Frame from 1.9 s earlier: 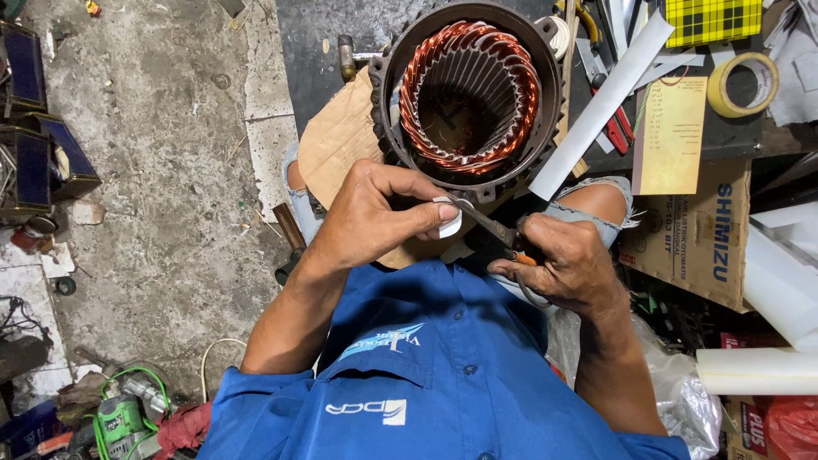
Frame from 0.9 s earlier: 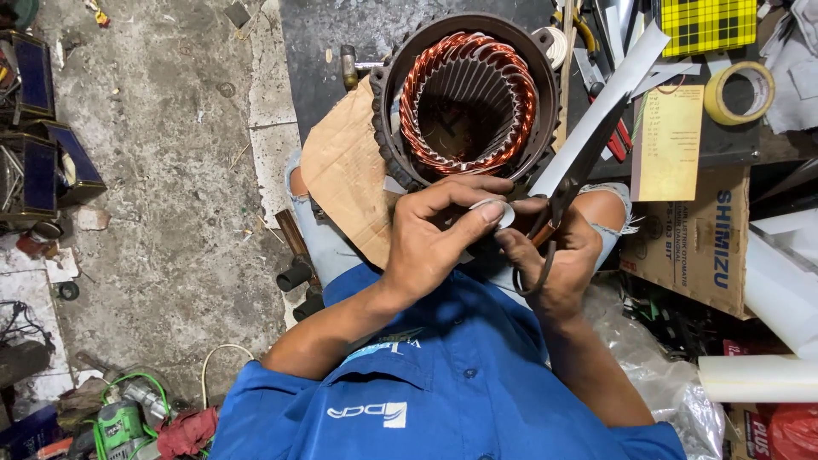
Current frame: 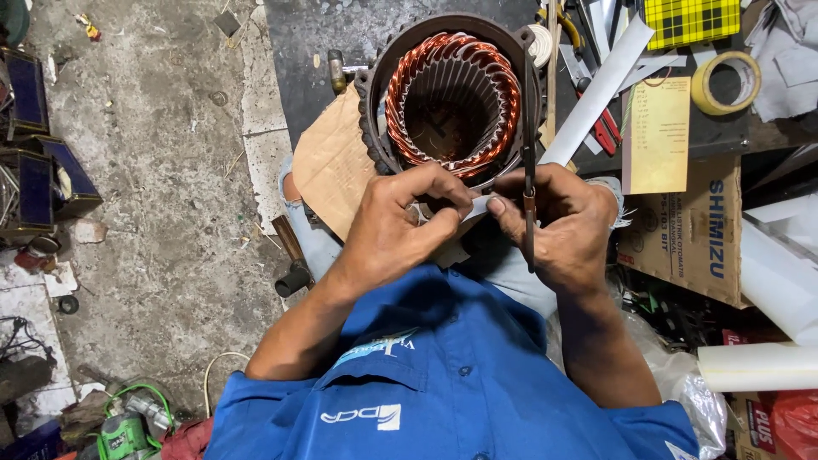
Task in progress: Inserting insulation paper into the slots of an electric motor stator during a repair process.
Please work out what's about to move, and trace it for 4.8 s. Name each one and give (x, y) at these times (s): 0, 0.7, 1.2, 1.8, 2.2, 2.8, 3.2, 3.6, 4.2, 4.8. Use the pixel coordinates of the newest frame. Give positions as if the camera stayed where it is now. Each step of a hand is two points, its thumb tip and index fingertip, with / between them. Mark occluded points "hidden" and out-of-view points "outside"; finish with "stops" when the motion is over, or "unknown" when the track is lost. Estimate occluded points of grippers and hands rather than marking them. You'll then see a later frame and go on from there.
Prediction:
large scissors with orange handle: (529, 179) (493, 221) (478, 221) stops
small white insulation paper piece: (477, 207) (438, 148) (432, 143) (430, 143) (431, 144) (429, 144) (427, 144) (433, 163) (440, 179) (440, 181)
left hand: (460, 213)/(468, 206) (438, 169)/(423, 138) (434, 168)/(416, 143) (435, 170)/(417, 146) (436, 172)/(416, 150) (435, 172)/(415, 149) (436, 171)/(414, 147) (420, 158)/(415, 130) (429, 167)/(430, 156) (427, 169)/(430, 159)
right hand: (494, 204)/(505, 183) (463, 240)/(490, 236) (451, 236)/(487, 240) (453, 237)/(490, 242) (454, 239)/(495, 245) (457, 237)/(496, 247) (461, 234)/(494, 243) (462, 240)/(498, 246) stops

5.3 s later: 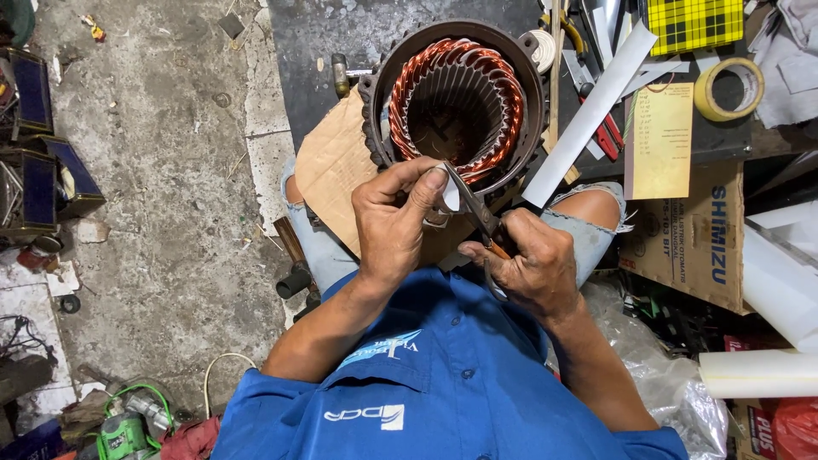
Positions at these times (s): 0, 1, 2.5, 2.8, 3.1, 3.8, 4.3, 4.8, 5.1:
large scissors with orange handle: (483, 221) (596, 140) (558, 120) (558, 120) (558, 120) (558, 120) (558, 120) hidden hidden
small white insulation paper piece: (450, 189) (442, 154) (555, 118) (531, 118) (510, 121) (509, 122) (530, 131) (546, 136) (528, 149)
left hand: (445, 173)/(447, 166) (439, 157)/(429, 146) (481, 110)/(502, 101) (513, 79)/(534, 27) (520, 77)/(539, 19) (519, 83)/(537, 24) (515, 22)/outside (383, 28)/(401, 48) (337, 156)/(344, 152)
right hand: (465, 241)/(503, 247) (562, 163)/(592, 184) (576, 123)/(569, 111) (543, 124)/(547, 112) (525, 132)/(527, 121) (522, 132)/(527, 122) (538, 134)/(545, 126) (550, 142)/(554, 131) (534, 149)/(538, 144)

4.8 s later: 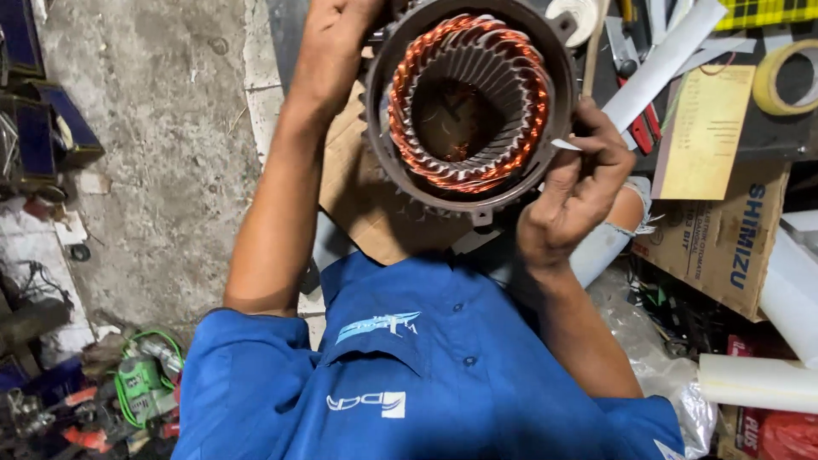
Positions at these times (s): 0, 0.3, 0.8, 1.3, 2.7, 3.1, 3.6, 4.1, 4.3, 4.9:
motor stator with copper windings: (468, 105) (460, 108) (472, 105) (467, 107) (469, 110) (467, 110) (468, 102) (462, 105) (456, 108) (439, 144)
small white insulation paper piece: (566, 146) (541, 161) (514, 162) (508, 162) (431, 180) (524, 187) (563, 129) (561, 127) (559, 129) (549, 85)
left hand: outside/(398, 9) (324, 130)/(333, 126) (388, 180)/(377, 177) (381, 167)/(376, 162) (321, 87)/(312, 46) (409, 5)/outside (397, 30)/(441, 10) (390, 23)/(436, 8) (384, 43)/(422, 21) (354, 135)/(357, 117)
right hand: (570, 155)/(576, 139) (550, 161)/(555, 157) (522, 162)/(524, 162) (515, 162)/(516, 164) (453, 183)/(450, 175) (532, 182)/(536, 182) (556, 152)/(565, 129) (559, 142)/(563, 127) (555, 147)/(568, 111) (559, 83)/(559, 88)

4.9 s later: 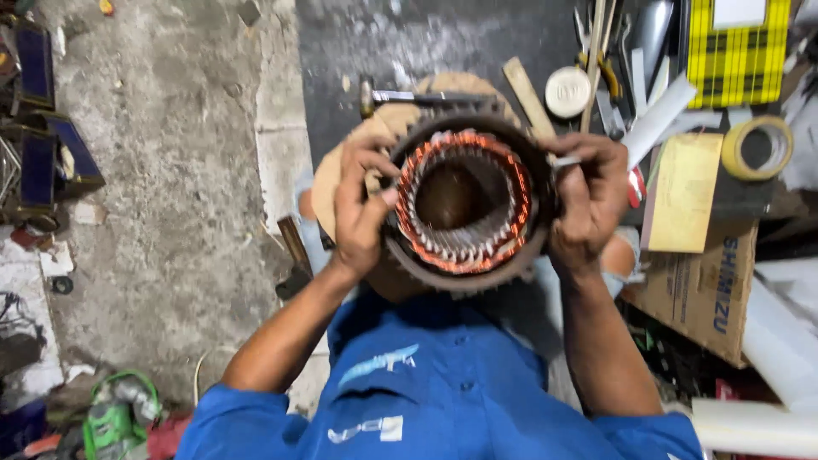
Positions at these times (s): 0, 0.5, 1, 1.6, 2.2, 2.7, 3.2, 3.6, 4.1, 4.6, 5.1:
motor stator with copper windings: (463, 201) (452, 179) (448, 193) (441, 178) (457, 170) (453, 178) (458, 193) (471, 181) (456, 186) (452, 180) (458, 178)
small white insulation paper piece: (564, 161) (501, 162) (484, 196) (444, 188) (455, 165) (454, 173) (473, 176) (574, 166) (551, 173) (535, 160) (534, 159)
small white insulation paper piece: hidden hidden hidden hidden hidden hidden (428, 93) (450, 181) hidden hidden hidden
left hand: (394, 193)/(395, 176) outside outside (371, 46)/(372, 43) (368, 72)/(372, 71) outside (410, 65)/(427, 67) (454, 165)/(453, 165) (463, 109)/(476, 93) (476, 100)/(466, 91) (464, 81)/(453, 78)
right hand: (573, 161)/(572, 164) (517, 164)/(518, 150) (498, 200)/(499, 190) (453, 200)/(453, 179) (466, 169)/(479, 172) (463, 181)/(473, 179) (489, 173)/(490, 169) (590, 171)/(591, 156) (559, 180)/(565, 173) (545, 165)/(550, 163) (544, 164)/(548, 160)

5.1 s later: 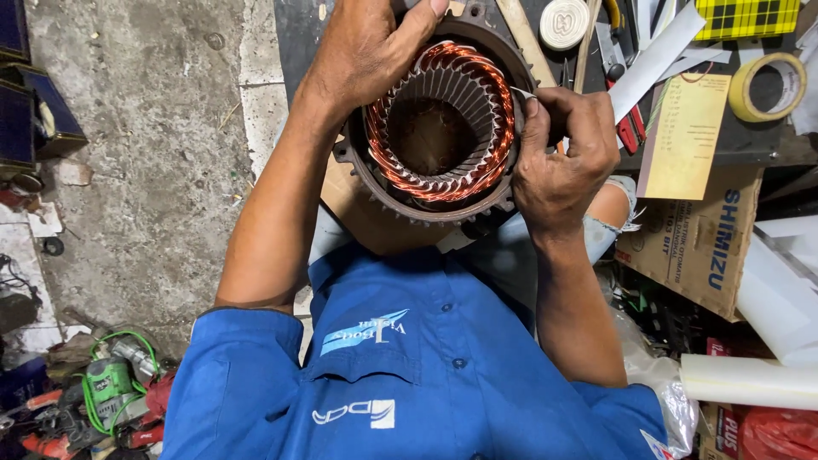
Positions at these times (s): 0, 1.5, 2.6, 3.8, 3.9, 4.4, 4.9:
motor stator with copper windings: (438, 121) (423, 137) (428, 137) (425, 131) stops
small white insulation paper piece: (523, 95) (489, 99) hidden hidden hidden hidden hidden
left hand: (440, 1)/(429, 1) (453, 70)/(454, 18) (456, 72)/(466, 9) (476, 74)/(485, 67) (478, 75)/(488, 66) (478, 72)/(482, 66) (477, 69)/(482, 65)
right hand: (534, 101)/(539, 95) (499, 107)/(503, 96) (492, 106)/(496, 90) (499, 121)/(505, 95) (497, 120)/(501, 94) (496, 123)/(509, 93) (497, 128)/(502, 98)

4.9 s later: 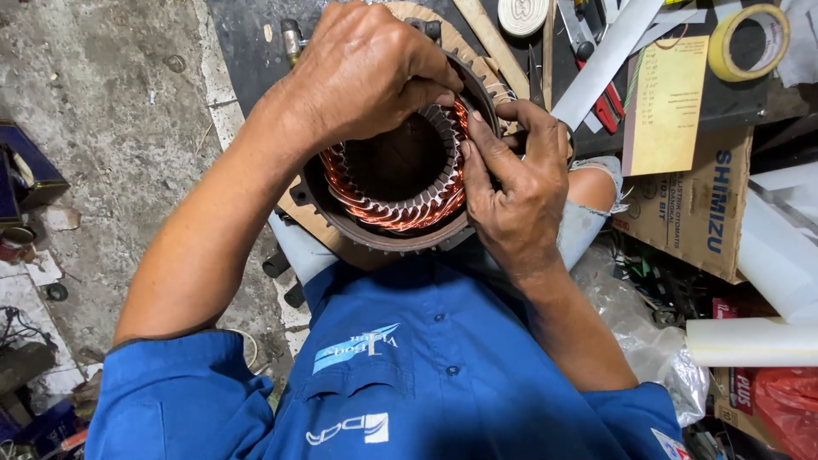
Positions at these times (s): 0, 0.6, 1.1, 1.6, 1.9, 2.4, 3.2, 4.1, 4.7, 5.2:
motor stator with copper windings: (394, 153) (396, 148) (400, 147) (399, 136) stops
large scissors with orange handle: (534, 79) (534, 79) (534, 79) (538, 107) (541, 106) (581, 143) (584, 172) (485, 270) (479, 255) (479, 256)
small white insulation paper piece: hidden hidden hidden hidden (382, 170) (386, 163) (455, 224) (428, 198) stops
left hand: (439, 84)/(443, 80) (437, 83)/(444, 78) (442, 52)/(445, 23) (338, 140)/(355, 103) (410, 171)/(391, 145) (390, 171)/(389, 141) (470, 262)/(459, 201) (439, 212)/(423, 180) stops
right hand: (467, 145)/(468, 114) (465, 146)/(478, 115) (469, 145)/(483, 113) (552, 155)/(565, 135) (561, 155)/(564, 130) (545, 189)/(566, 156) (485, 226)/(506, 201) (443, 293)/(484, 279) (448, 271)/(488, 270) (448, 273)/(492, 271)

